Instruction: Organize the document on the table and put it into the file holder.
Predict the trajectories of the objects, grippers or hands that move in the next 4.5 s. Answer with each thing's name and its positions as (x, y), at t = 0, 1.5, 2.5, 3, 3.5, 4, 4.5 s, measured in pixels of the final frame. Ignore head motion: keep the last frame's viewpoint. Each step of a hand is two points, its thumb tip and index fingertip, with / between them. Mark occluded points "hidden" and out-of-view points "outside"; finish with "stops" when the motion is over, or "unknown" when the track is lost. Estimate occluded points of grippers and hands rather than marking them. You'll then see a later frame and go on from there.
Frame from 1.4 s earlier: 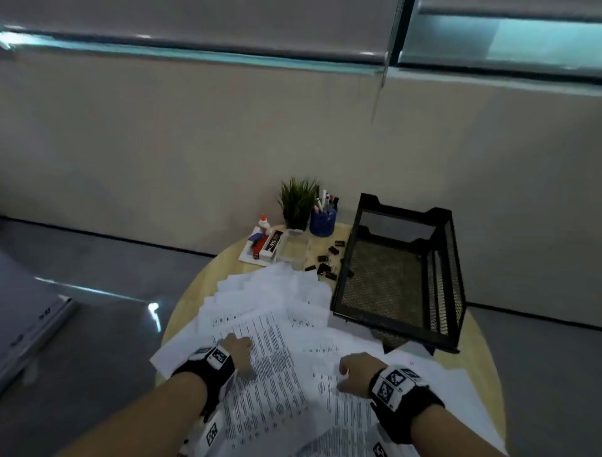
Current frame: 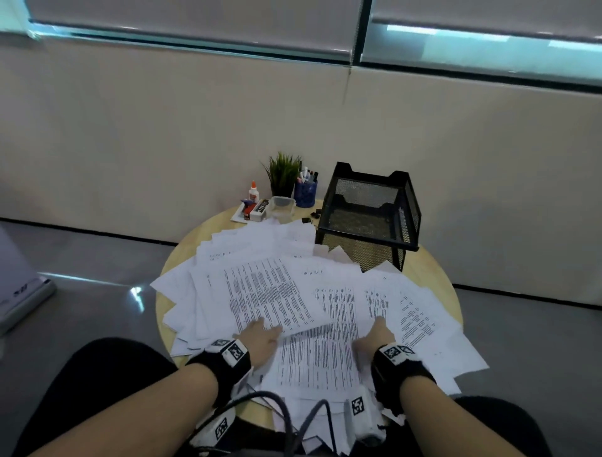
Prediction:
stack of printed sheets: (292, 316) (307, 329) (295, 324) (281, 328) (304, 335) (298, 329) (299, 324)
left hand: (274, 337)/(278, 323) (244, 311)/(223, 314) (261, 324)/(262, 308) (241, 331)/(240, 319) (271, 335)/(271, 322) (261, 332)/(256, 318) (260, 326)/(258, 310)
right hand: (360, 344)/(377, 323) (344, 348)/(369, 326) (334, 332)/(337, 315) (378, 344)/(393, 343) (361, 337)/(374, 327) (398, 340)/(417, 350) (396, 342)/(412, 339)

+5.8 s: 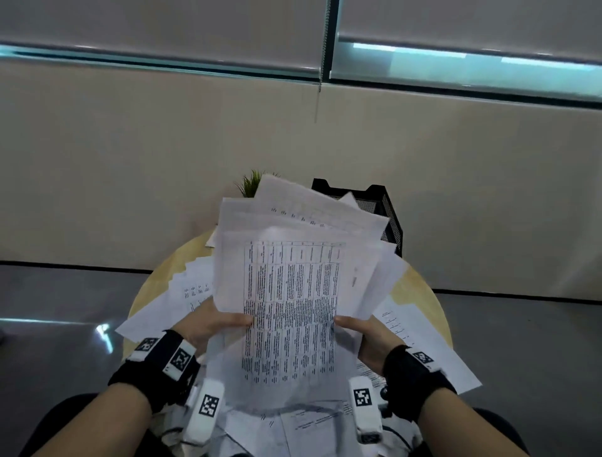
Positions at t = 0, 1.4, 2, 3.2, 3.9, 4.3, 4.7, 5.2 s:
stack of printed sheets: (292, 302) (289, 284) (280, 264) (257, 299) (276, 295) (276, 299) (291, 290) (303, 288)
single printed sheet: hidden hidden hidden (363, 267) (362, 215) (313, 268) hidden hidden
left hand: (261, 326)/(260, 296) (258, 281)/(252, 272) (244, 258)/(242, 243) (222, 290)/(215, 286) (245, 286)/(240, 280) (260, 283)/(252, 271) (255, 288)/(246, 269) (276, 293)/(269, 268)
right hand: (331, 323)/(324, 315) (318, 289)/(323, 279) (330, 288)/(364, 265) (405, 260)/(403, 254) (409, 231)/(411, 220) (352, 291)/(356, 267) (370, 284)/(396, 268) (372, 267)/(370, 276)

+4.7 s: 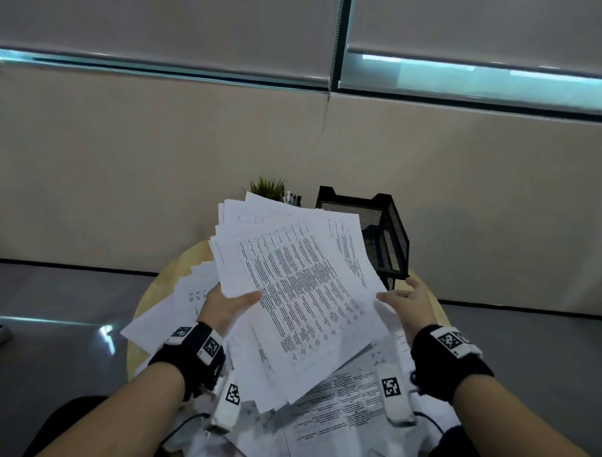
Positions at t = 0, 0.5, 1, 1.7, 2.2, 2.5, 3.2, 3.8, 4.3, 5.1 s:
stack of printed sheets: (296, 297) (309, 296) (307, 265) (313, 266) (316, 270) (319, 276) (313, 271) (317, 276) (321, 278) (320, 281)
left hand: (261, 294)/(252, 275) (283, 300)/(276, 275) (276, 270)/(266, 256) (262, 242)/(264, 246) (271, 240)/(272, 233) (271, 255)/(274, 247) (280, 262)/(280, 258) (269, 212)/(261, 219) (264, 202)/(260, 212) (260, 239)/(269, 240)
right hand: (376, 293)/(402, 278) (379, 277)/(376, 285) (354, 277)/(352, 263) (346, 269)/(349, 255) (358, 258)/(363, 246) (354, 276)/(361, 266) (339, 270)/(345, 258) (340, 282)/(345, 265) (349, 277)/(348, 266) (351, 267)/(349, 262)

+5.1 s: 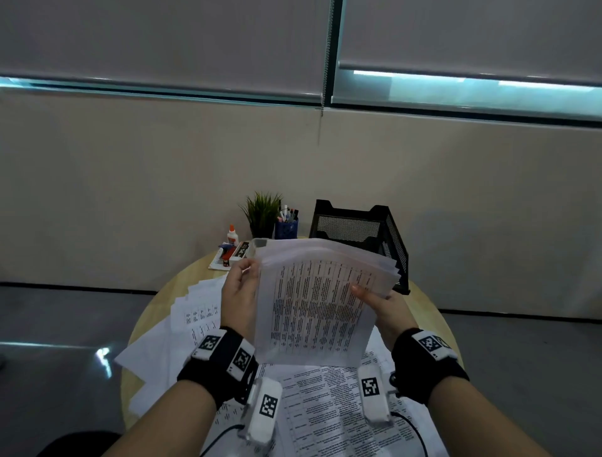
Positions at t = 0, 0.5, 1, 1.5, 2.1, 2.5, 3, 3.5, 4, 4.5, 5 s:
stack of printed sheets: (317, 302) (317, 303) (312, 306) (314, 307) (310, 308) (316, 306) (320, 312) (334, 272) (350, 240) (351, 248) (350, 252)
left hand: (255, 261)/(264, 262) (268, 276)/(264, 272) (264, 290)/(266, 289) (266, 294)/(269, 288) (259, 285)/(273, 286) (273, 285)/(278, 279) (285, 320)/(282, 315) (288, 318)/(292, 301) (312, 271)/(319, 257) (318, 258)/(318, 255) (307, 285)/(304, 268)
right hand: (348, 287)/(347, 280) (350, 282)/(347, 279) (351, 284)/(348, 280) (379, 254)/(368, 280) (360, 290)/(363, 282) (348, 301)/(353, 288) (340, 325)/(345, 313) (361, 291)/(361, 290) (386, 276)/(385, 253) (390, 275)/(386, 261) (376, 282)/(384, 272)

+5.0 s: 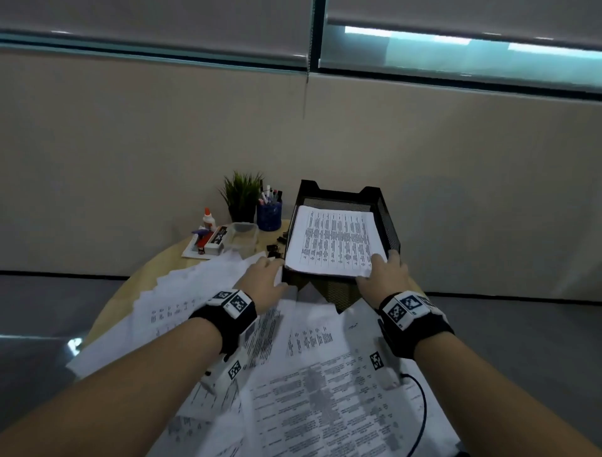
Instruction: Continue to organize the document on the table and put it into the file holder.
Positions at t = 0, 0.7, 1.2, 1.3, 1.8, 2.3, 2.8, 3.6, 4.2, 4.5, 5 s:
stack of printed sheets: (325, 405) (315, 402) (299, 397) (293, 393) (290, 389) (295, 385) (296, 384) (311, 378) (325, 378) (329, 377) (309, 378)
left hand: (286, 280)/(284, 260) (267, 416)/(247, 367) (214, 393)/(214, 396) (203, 397)/(204, 400) (184, 391)/(162, 374) (214, 375)/(181, 372) (225, 391)/(180, 370) (251, 401)/(243, 393) (191, 394)/(149, 398) (177, 387)/(161, 385) (215, 380)/(207, 389)
right hand: (364, 276)/(373, 264) (330, 428)/(347, 397) (351, 435)/(372, 410) (355, 429)/(384, 405) (347, 433)/(376, 405) (342, 419)/(373, 383) (351, 419)/(383, 386) (334, 422)/(338, 419) (347, 426)/(351, 417) (345, 425)/(346, 414) (328, 425)/(326, 409)

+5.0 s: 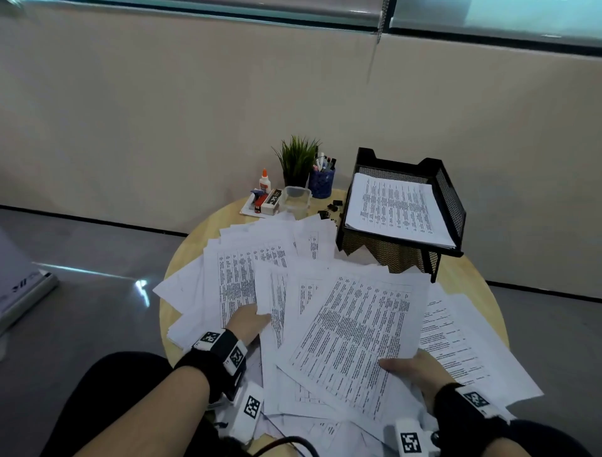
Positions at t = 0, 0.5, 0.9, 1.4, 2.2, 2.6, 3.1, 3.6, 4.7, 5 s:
stack of printed sheets: (350, 337) (342, 340) (347, 328) (344, 324) (337, 339) (342, 340) (338, 333) (342, 283) (349, 264) (352, 250)
left hand: (277, 317)/(268, 326) (238, 312)/(224, 308) (227, 308)/(214, 297) (244, 313)/(247, 302) (286, 335)/(285, 317) (293, 331)/(294, 315) (286, 326)/(285, 314) (290, 283)/(282, 270) (319, 238)/(312, 224) (320, 224)/(310, 210)
right hand: (380, 368)/(378, 355) (372, 363)/(376, 358) (374, 359)/(375, 353) (377, 351)/(378, 349) (358, 366)/(372, 355) (379, 356)/(380, 346) (380, 362)/(380, 335) (378, 316)/(387, 316) (380, 258)/(387, 251) (385, 242)/(392, 231)

